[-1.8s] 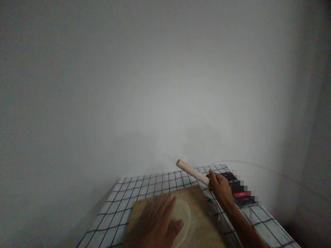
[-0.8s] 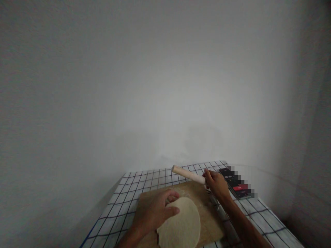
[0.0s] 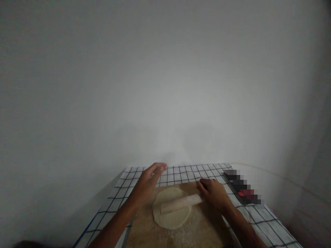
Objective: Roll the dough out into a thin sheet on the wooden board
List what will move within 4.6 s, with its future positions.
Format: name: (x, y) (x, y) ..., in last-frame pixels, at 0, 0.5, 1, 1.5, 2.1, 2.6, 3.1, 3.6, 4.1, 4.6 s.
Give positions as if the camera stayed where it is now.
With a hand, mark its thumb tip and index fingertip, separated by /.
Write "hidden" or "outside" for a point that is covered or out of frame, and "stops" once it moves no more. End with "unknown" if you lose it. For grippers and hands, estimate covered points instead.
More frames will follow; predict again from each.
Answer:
wooden rolling pin: (187, 201) (181, 200) (185, 213) (184, 216) (181, 211) (183, 212) (183, 213) (184, 211) (186, 219) (186, 216)
left hand: (164, 170)/(169, 169) (173, 193)/(175, 183) (179, 217)/(181, 196) (178, 210)/(178, 197) (174, 201)/(173, 186) (173, 202)/(173, 188) (175, 206)/(176, 189) (175, 204)/(175, 189) (177, 206)/(178, 188) (178, 211)/(179, 193)
right hand: (197, 180)/(200, 189) (192, 186)/(188, 180) (198, 206)/(192, 193) (192, 192)/(189, 189) (187, 189)/(184, 183) (188, 191)/(184, 185) (192, 197)/(186, 186) (190, 193)/(186, 183) (193, 199)/(189, 187) (196, 205)/(191, 192)

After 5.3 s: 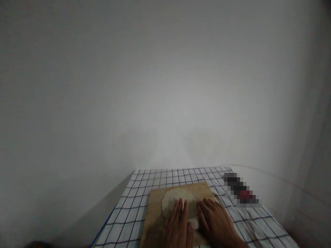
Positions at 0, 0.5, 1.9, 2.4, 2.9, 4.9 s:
wooden rolling pin: (193, 224) (190, 205) (197, 217) (192, 206) (192, 205) (193, 202)
left hand: (188, 224)/(187, 203) (182, 202)/(181, 191) (193, 217)/(191, 199) (187, 203)/(183, 191) (189, 206)/(187, 192) unknown
right hand: (200, 211)/(197, 210) (192, 192)/(187, 184) (201, 196)/(199, 198) (190, 187)/(185, 182) (193, 187)/(188, 182) (193, 183)/(189, 180)

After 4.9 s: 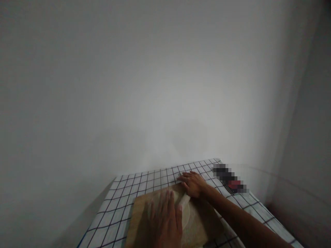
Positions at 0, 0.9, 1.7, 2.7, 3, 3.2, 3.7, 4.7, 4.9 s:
wooden rolling pin: (183, 203) (190, 212) (181, 201) (196, 223) (167, 225) (168, 223) (168, 224) (172, 221) (172, 225)
right hand: (182, 183)/(178, 180) (194, 189)/(195, 195) (180, 180)/(177, 179) (200, 206)/(199, 210) (183, 208)/(177, 194) (184, 209)/(178, 192) (181, 214)/(177, 196) (184, 208)/(180, 195) (183, 202)/(178, 191)

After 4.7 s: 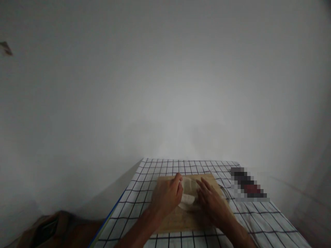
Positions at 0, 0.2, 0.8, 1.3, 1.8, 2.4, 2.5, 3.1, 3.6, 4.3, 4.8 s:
wooden rolling pin: (188, 199) (188, 203) (189, 211) (183, 213) (184, 194) (181, 198) (181, 199) (179, 204) (178, 211) (180, 195) (180, 199)
left hand: (179, 186)/(182, 183) (179, 187)/(185, 179) (181, 201)/(183, 182) (173, 192)/(176, 189) (172, 182)/(177, 179) (174, 183)/(177, 171) (173, 185)/(176, 173) (170, 195)/(174, 181) (169, 200)/(172, 195) (177, 177)/(178, 167) (174, 185)/(177, 172)
right hand: (199, 193)/(196, 183) (199, 188)/(194, 180) (198, 199)/(194, 183) (197, 198)/(194, 184) (198, 188)/(194, 178) (195, 194)/(190, 181) (194, 195)/(189, 182) (189, 199)/(187, 188) (188, 209)/(188, 194) (194, 190)/(190, 179) (190, 195)/(186, 184)

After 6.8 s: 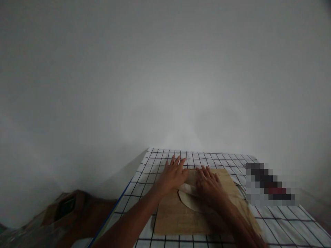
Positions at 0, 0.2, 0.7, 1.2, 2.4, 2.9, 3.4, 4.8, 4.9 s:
wooden rolling pin: (189, 189) (188, 196) (186, 205) (186, 205) (189, 218) (201, 227) (207, 185) (215, 189) (209, 185)
left hand: (185, 171)/(186, 160) (182, 179)/(185, 165) (180, 192)/(184, 175) (180, 193)/(184, 175) (178, 210)/(182, 188) (185, 232)/(190, 220) (206, 187)/(201, 172) (219, 201)/(212, 176) (216, 193)/(206, 173)
right hand: (200, 181)/(198, 170) (197, 190)/(195, 175) (192, 205)/(188, 187) (192, 208)/(189, 187) (203, 221)/(196, 197) (220, 224)/(216, 220) (210, 170)/(203, 166) (214, 173)/(207, 166) (208, 168)/(202, 164)

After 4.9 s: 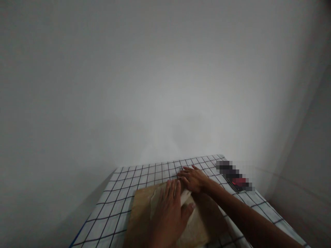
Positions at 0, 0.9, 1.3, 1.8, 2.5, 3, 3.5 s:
wooden rolling pin: (184, 198) (182, 196) (191, 203) (185, 194) (184, 192) (196, 204) (209, 224)
left hand: (190, 205)/(180, 184) (185, 200)/(179, 183) (194, 216)/(191, 190) (184, 198)/(181, 184) (181, 195)/(179, 183) (196, 214)/(195, 193) (207, 239)/(209, 209)
right hand: (182, 179)/(177, 175) (179, 176)/(174, 173) (191, 186)/(184, 177) (182, 177)/(177, 173) (179, 176)/(176, 171) (198, 190)/(191, 180) (209, 206)/(201, 194)

